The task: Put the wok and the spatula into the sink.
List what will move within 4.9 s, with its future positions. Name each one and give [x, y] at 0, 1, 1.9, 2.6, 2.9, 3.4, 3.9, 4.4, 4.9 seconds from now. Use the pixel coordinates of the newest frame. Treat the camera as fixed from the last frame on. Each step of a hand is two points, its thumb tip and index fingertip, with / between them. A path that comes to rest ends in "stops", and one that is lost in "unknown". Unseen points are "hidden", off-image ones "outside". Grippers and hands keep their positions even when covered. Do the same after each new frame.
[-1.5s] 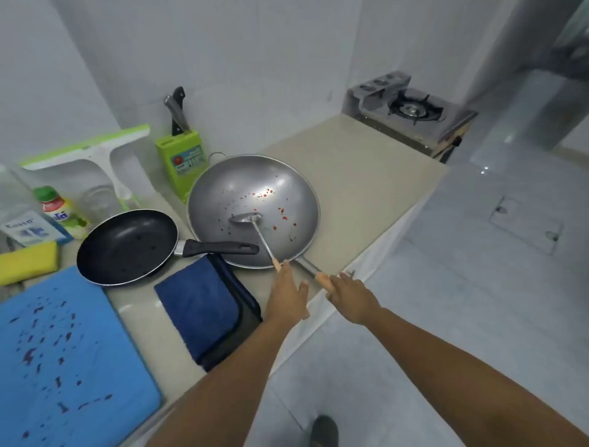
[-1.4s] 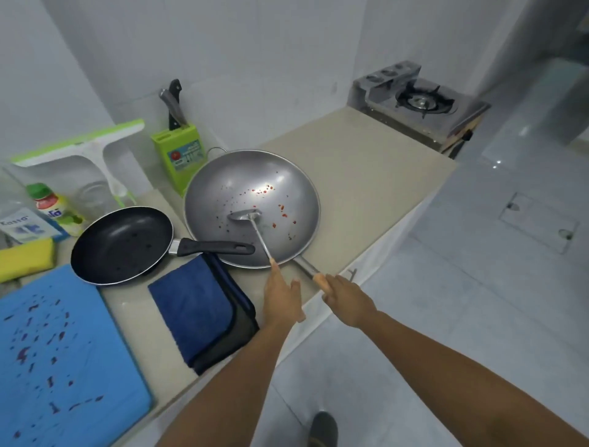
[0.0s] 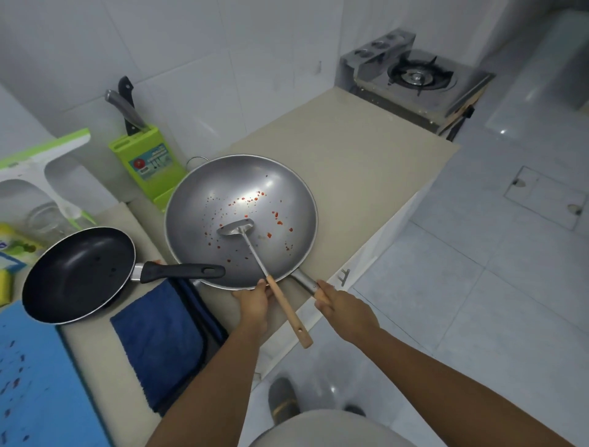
steel wok with wooden handle: [241, 221] [261, 219] outside outside outside outside outside outside outside
metal spatula with wooden handle: [264, 272] [302, 272] outside outside outside outside outside outside outside
left hand: [264, 283]/[255, 282] [295, 295]/[269, 285] outside outside outside outside outside outside outside
right hand: [318, 296]/[320, 278] [389, 312]/[379, 279] outside outside outside outside outside outside outside

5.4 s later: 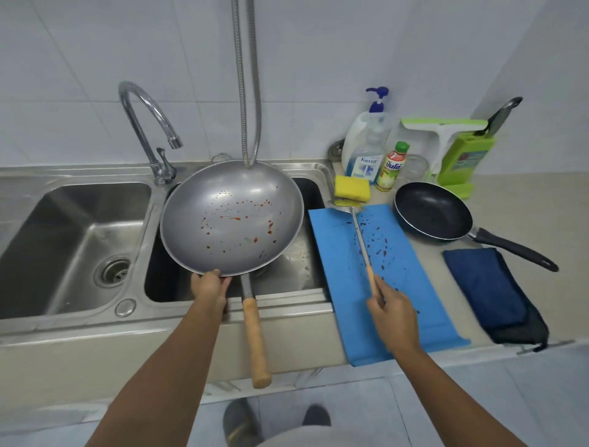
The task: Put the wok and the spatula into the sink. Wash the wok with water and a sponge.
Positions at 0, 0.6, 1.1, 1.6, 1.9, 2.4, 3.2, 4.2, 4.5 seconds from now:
metal spatula with wooden handle: [366, 261] [385, 271] stops
chrome faucet lever: [163, 158] [163, 158] [163, 158] [163, 158] [163, 158] [164, 159] hidden [163, 172] [163, 172]
left hand: [221, 274]/[208, 265] [220, 273]/[207, 262] [220, 276]/[208, 264] [218, 279]/[216, 269] [184, 257]/[166, 252] [175, 200]/[169, 169] [165, 192]/[160, 162] [162, 203]/[159, 172] [162, 205]/[160, 174]
right hand: [374, 299]/[374, 277] [391, 298]/[397, 282] [321, 282]/[331, 255] [231, 301]/[249, 262] [244, 296]/[249, 262] [247, 298]/[249, 261] [245, 290]/[248, 259] stops

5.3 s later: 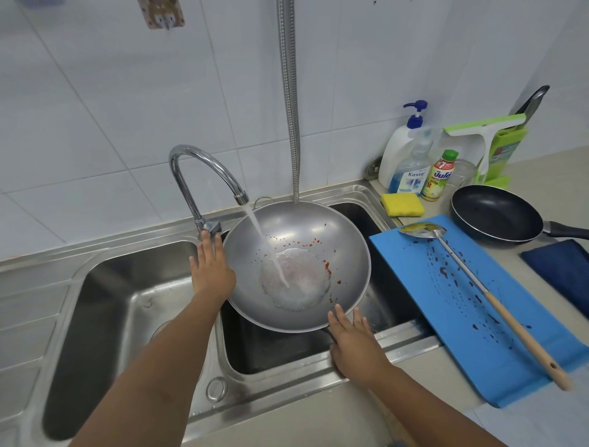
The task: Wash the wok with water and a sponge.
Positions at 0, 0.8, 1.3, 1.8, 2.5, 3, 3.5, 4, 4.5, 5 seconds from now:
yellow sponge: [403, 205] [403, 205] [403, 205] [403, 205] [403, 205] [403, 205] [400, 205] [348, 212] [297, 306] [319, 286]
chrome faucet lever: [213, 228] [213, 227] [212, 219] [210, 212] stops
left hand: [221, 268]/[213, 234] [229, 268]/[212, 233] [239, 235]/[211, 205] [256, 279]/[216, 261] [313, 319]/[316, 315] [305, 322]/[298, 316] [305, 326]/[298, 319] [306, 317]/[296, 316] [267, 316]/[237, 306] [262, 315]/[235, 303]
right hand: [334, 337]/[329, 304] [332, 337]/[329, 305] [333, 336]/[330, 304] [332, 337]/[329, 306] [338, 337]/[331, 306] [380, 249]/[372, 237] [406, 219]/[401, 209] [365, 215]/[359, 208] [302, 316]/[297, 308] [317, 303]/[320, 287]

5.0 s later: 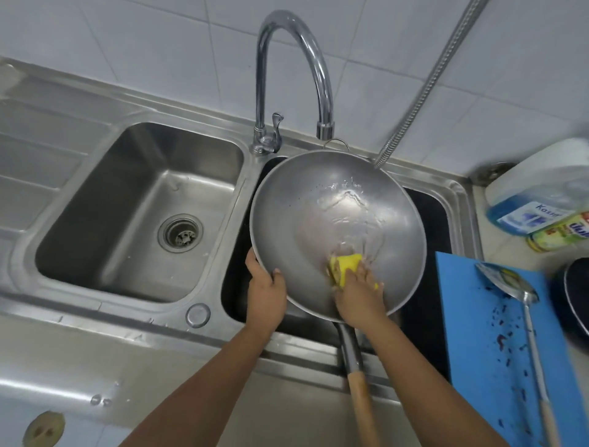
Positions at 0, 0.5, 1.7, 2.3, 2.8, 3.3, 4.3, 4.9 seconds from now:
yellow sponge: [347, 269] [385, 261] [312, 211] [286, 217] [268, 175] [363, 222] [346, 264] [338, 302]
right hand: [337, 286]/[347, 270] [390, 290]/[383, 257] [310, 223]/[310, 200] [278, 231]/[292, 203] [262, 191]/[257, 163] [353, 240]/[369, 209] [335, 279]/[345, 261] [340, 311]/[334, 300]

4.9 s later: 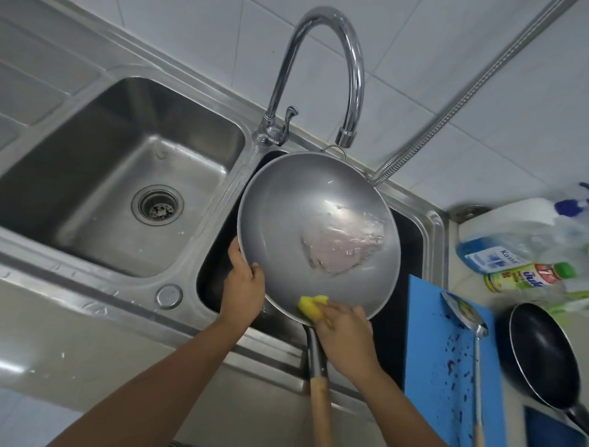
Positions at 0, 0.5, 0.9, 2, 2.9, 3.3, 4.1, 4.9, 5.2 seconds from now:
yellow sponge: [314, 307] [303, 320] [283, 296] [260, 248] [356, 192] [286, 244] [296, 286] [312, 309] [358, 310]
left hand: [256, 264]/[237, 233] [257, 261]/[237, 234] [257, 262]/[238, 233] [259, 252]/[240, 229] [252, 254]/[235, 230] stops
right hand: [315, 316]/[310, 304] [296, 324]/[293, 311] [278, 301]/[274, 298] [261, 254]/[253, 238] [345, 215]/[356, 193] [273, 251]/[284, 236] [289, 295]/[294, 296] [318, 317]/[315, 311] [361, 318]/[361, 304]

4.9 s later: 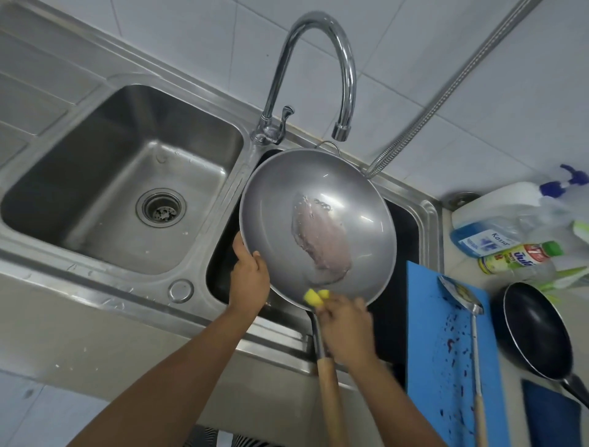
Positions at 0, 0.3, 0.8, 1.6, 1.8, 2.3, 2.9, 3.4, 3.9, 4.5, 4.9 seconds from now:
steel wok with wooden handle: [318, 231] [319, 231] [319, 232] [319, 232] [319, 232] [320, 232] [323, 242] stops
yellow sponge: [317, 298] [360, 296] [322, 323] [347, 272] [301, 267] [293, 271] [352, 295] [344, 296] [314, 166] [364, 218] [336, 276]
right hand: [323, 304]/[320, 300] [364, 304]/[363, 291] [319, 335]/[315, 317] [347, 283]/[344, 271] [303, 279]/[303, 262] [300, 286]/[290, 269] [353, 300]/[354, 297] [346, 301]/[340, 294] [305, 189]/[320, 162] [367, 241]/[368, 207] [350, 277]/[345, 279]

